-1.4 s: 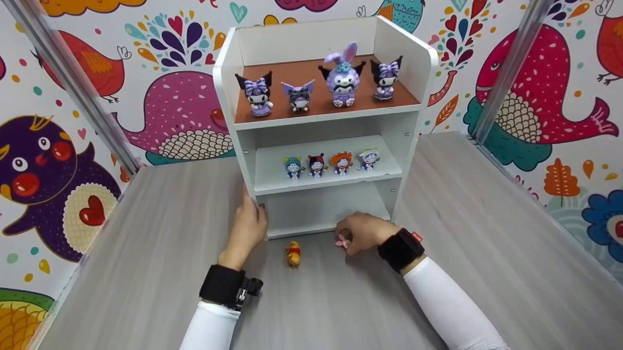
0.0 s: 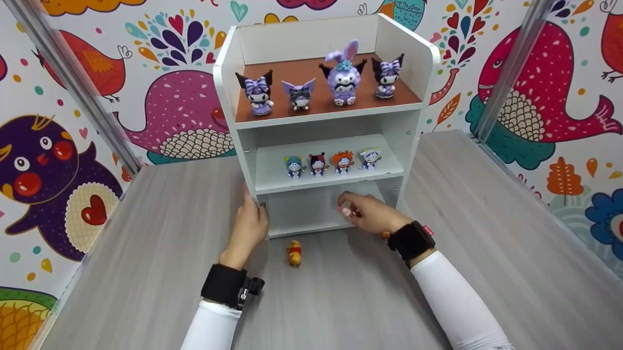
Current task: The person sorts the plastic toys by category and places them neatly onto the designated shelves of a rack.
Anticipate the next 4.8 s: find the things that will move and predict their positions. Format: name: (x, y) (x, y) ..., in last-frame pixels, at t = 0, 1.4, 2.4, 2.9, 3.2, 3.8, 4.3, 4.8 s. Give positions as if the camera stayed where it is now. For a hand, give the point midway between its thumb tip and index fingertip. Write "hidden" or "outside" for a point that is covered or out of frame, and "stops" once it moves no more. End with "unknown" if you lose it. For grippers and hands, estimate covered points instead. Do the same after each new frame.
pink Piglet figurine: (347, 210) (360, 204) (360, 206) (360, 206) (360, 206) (360, 206) (360, 206) hidden
orange Tigger figurine: (386, 234) (386, 234) (386, 234) hidden hidden hidden (352, 234) (344, 224)
right hand: (343, 217) (358, 214) (383, 222) (385, 228) (384, 233) (379, 238) (355, 243) (340, 233)

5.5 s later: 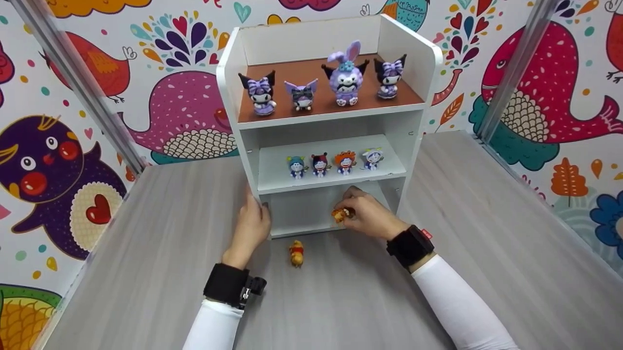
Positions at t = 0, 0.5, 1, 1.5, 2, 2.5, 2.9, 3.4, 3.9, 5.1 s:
yellow Winnie the Pooh figurine: (297, 254) (297, 254) (297, 254) (297, 254) (297, 254) (297, 254) (297, 254) (297, 254) (300, 256) (307, 238)
right hand: (338, 221) (338, 211) (332, 216) (332, 217) (333, 217) (332, 217) (327, 218) (301, 258) (303, 265) (302, 244)

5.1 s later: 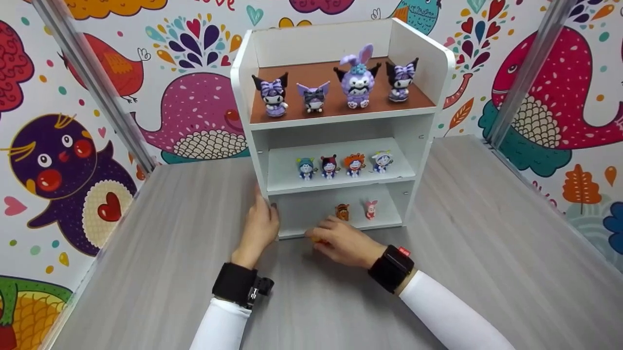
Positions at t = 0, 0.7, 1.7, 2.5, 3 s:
yellow Winnie the Pooh figurine: (314, 239) (330, 218) (315, 216) stops
right hand: (309, 246) (325, 224) (312, 217) (311, 223) (312, 216)

